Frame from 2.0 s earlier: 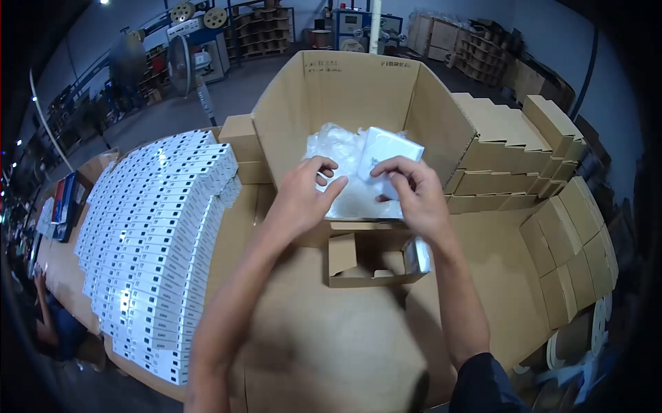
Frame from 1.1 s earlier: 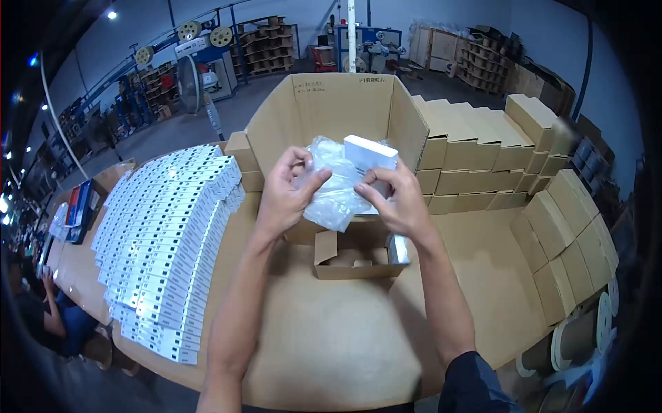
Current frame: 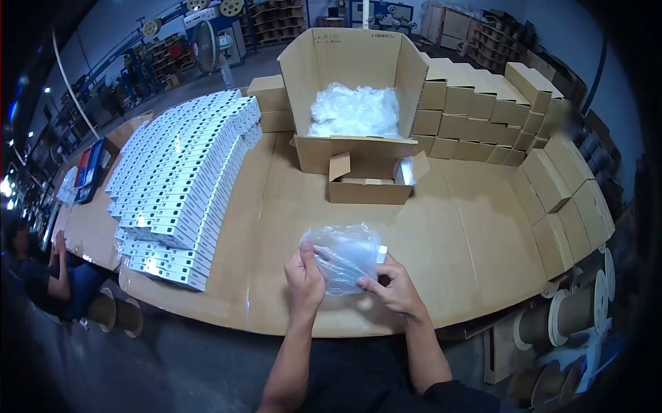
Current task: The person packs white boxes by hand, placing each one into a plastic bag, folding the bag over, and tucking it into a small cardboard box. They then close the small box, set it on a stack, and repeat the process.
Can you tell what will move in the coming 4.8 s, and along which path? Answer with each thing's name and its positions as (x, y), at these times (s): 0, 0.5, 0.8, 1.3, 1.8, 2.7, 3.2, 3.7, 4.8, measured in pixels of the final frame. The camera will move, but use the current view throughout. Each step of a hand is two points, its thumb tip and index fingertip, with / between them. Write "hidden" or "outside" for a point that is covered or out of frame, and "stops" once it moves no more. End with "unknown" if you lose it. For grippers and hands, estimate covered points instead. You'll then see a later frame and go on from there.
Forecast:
white product box: (360, 258) (374, 247) (377, 252) (391, 243) (398, 227) (344, 246) (330, 247) (341, 259) (346, 263)
clear plastic bag: (342, 259) (347, 252) (357, 269) (351, 248) (343, 263) (348, 270) (335, 266) (341, 256) (345, 258)
left hand: (306, 242)/(325, 253) (344, 258)/(332, 232) (352, 242)/(344, 249) (292, 237)/(291, 225) (352, 285)/(339, 263) (343, 276)/(339, 260) (308, 260)/(322, 254) (313, 260)/(317, 250) (326, 257)/(334, 256)
right hand: (355, 284)/(363, 280) (360, 272)/(369, 265) (366, 275)/(374, 273) (382, 263)/(379, 271) (411, 245)/(420, 221) (362, 239)/(372, 231) (360, 256)/(361, 248) (367, 254)/(367, 248) (365, 254)/(367, 249)

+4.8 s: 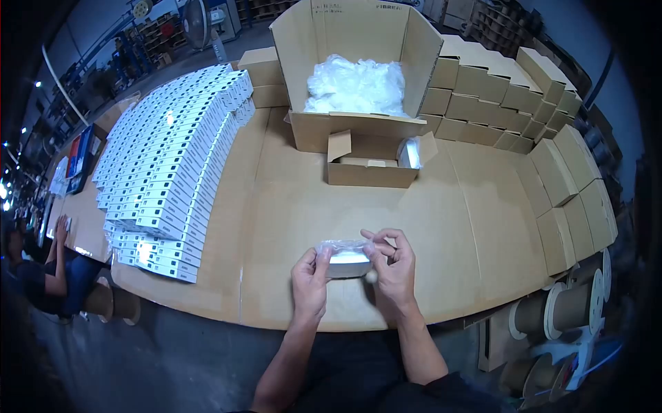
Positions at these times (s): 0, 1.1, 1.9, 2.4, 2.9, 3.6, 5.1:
white product box: (349, 262) (355, 233) (405, 146) (405, 154) stops
clear plastic bag: (348, 257) (355, 233) (405, 146) (405, 154) stops
white product box: hidden hidden hidden hidden (143, 237) (146, 253) (380, 51)
left hand: (325, 250)/(333, 247) (340, 246)/(339, 217) (337, 201)/(337, 161) (328, 208)/(323, 165) (153, 251)/(135, 229) (150, 271)/(140, 256) (332, 50)/(325, 54)
right hand: (368, 247)/(369, 241) (380, 244)/(378, 234) (407, 154)/(414, 152) (401, 174)/(408, 159) (193, 229)/(165, 202) (177, 230)/(147, 202) (363, 56)/(365, 58)

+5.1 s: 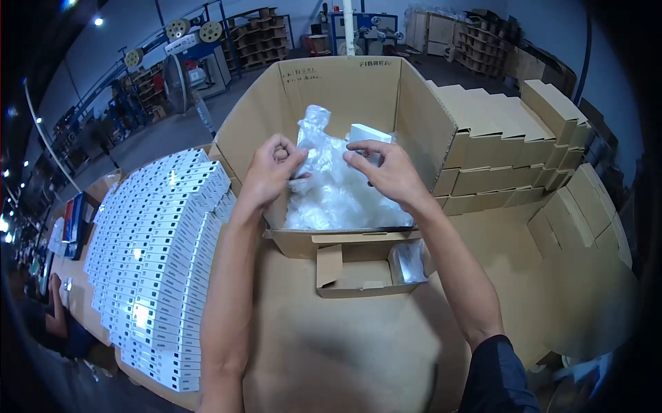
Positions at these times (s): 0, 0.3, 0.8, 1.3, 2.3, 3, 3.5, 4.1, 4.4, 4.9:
white product box: (369, 144) (357, 184) (372, 346) (349, 380) (364, 390) (378, 384) (405, 365) (333, 404) (334, 406) (327, 374)
clear plastic bag: (319, 148) (320, 201) (331, 375) outside outside (332, 390) (334, 400) (334, 402) (338, 401) (328, 397)
left hand: (306, 150)/(297, 156) (301, 206)/(311, 205) (283, 358)/(302, 360) outside (342, 407)/(338, 407) (297, 407)/(270, 371) outside/(317, 391) outside/(322, 388) outside/(329, 391) (305, 390)/(315, 380)
right hand: (346, 158)/(351, 154) (339, 212)/(349, 204) (360, 372)/(360, 365) (366, 376)/(357, 391) (355, 403)/(354, 402) (364, 403)/(368, 401) (415, 376)/(424, 355) (345, 400)/(354, 385) (343, 398)/(351, 387) (363, 383)/(361, 366)

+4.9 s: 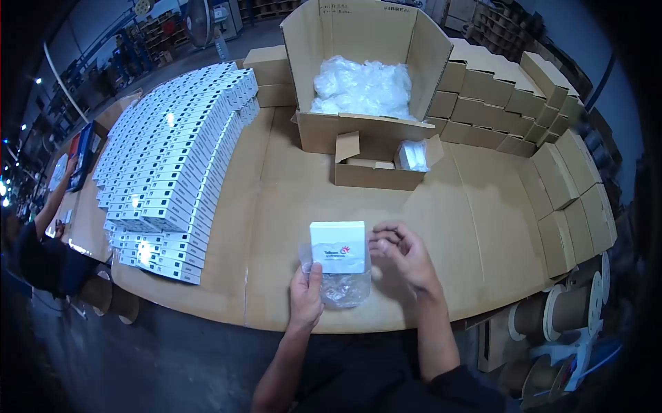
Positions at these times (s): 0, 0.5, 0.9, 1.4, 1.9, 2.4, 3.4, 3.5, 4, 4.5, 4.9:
white product box: (338, 248) (348, 262) (350, 259) (343, 262) (348, 264) (350, 260) (404, 146) (402, 147) (403, 153) stops
clear plastic bag: (337, 277) (344, 267) (346, 259) (342, 259) (346, 264) (348, 260) (404, 142) (402, 145) (403, 153) stops
left hand: (315, 265)/(325, 258) (314, 259)/(326, 240) (314, 255)/(322, 234) (320, 251)/(332, 251) (311, 249)/(322, 248) (341, 267)/(345, 255) (338, 202)/(342, 165) (338, 202)/(342, 165) (328, 197)/(330, 172) (260, 226)/(243, 209) (162, 241)/(150, 219)
right hand: (378, 242)/(375, 229) (380, 248)/(376, 246) (363, 265)/(368, 239) (379, 255)/(373, 247) (362, 270)/(361, 253) (369, 268)/(368, 254) (410, 160)/(415, 154) (407, 157)/(411, 150) (404, 163)/(406, 158) (269, 178)/(258, 159) (187, 218)/(158, 199)

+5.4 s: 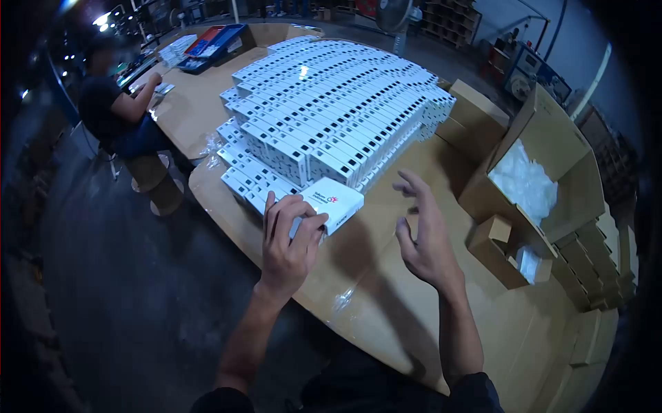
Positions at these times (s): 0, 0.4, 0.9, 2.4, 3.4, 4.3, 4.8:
white product box: (330, 204) (472, 221) (566, 188) (565, 191) (508, 303) (497, 315) (489, 320)
clear plastic bag: hidden hidden hidden (554, 175) (488, 315) (485, 331) (476, 334)
left hand: (317, 233)/(323, 218) (452, 245)/(474, 234) (525, 163)/(533, 164) (548, 141)/(534, 131) (486, 279)/(481, 283) (494, 321)/(503, 315) (481, 321)/(486, 316)
right hand: (403, 220)/(399, 172) (479, 231)/(474, 216) (563, 193)/(560, 186) (567, 186)/(562, 186) (498, 324)/(497, 321) (485, 328)/(488, 326) (478, 333)/(482, 332)

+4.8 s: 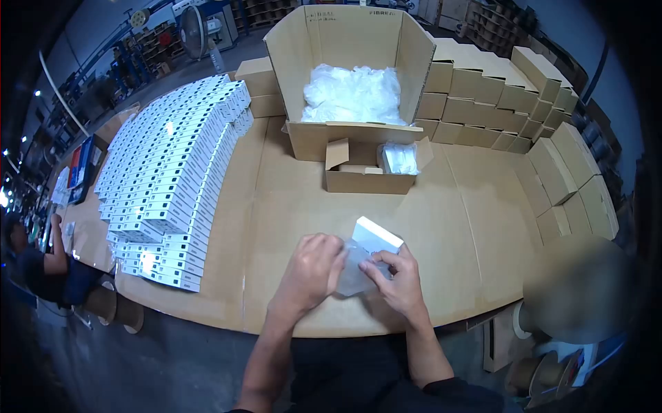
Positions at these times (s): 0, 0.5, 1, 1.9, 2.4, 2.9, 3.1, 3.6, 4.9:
white product box: (374, 244) (384, 254) (416, 216) (351, 242) (333, 249) (337, 258) (339, 256) (342, 260) (343, 247)
clear plastic bag: (354, 269) (343, 256) (351, 265) (349, 267) (339, 274) (336, 258) (338, 255) (342, 256) (343, 247)
left hand: (343, 255)/(339, 249) (305, 241)/(291, 214) (353, 284)/(335, 258) (354, 284)/(337, 256) (306, 262)/(322, 252) (299, 254)/(313, 233) (298, 251)/(313, 231) (323, 251)/(334, 251) (339, 251)/(339, 232)
right hand: (361, 266)/(369, 260) (365, 277)/(376, 275) (430, 227)/(435, 202) (362, 228)/(371, 219) (366, 241)/(366, 231) (367, 247)/(367, 242) (353, 262)/(364, 238) (355, 254)/(351, 246) (370, 256)/(362, 248)

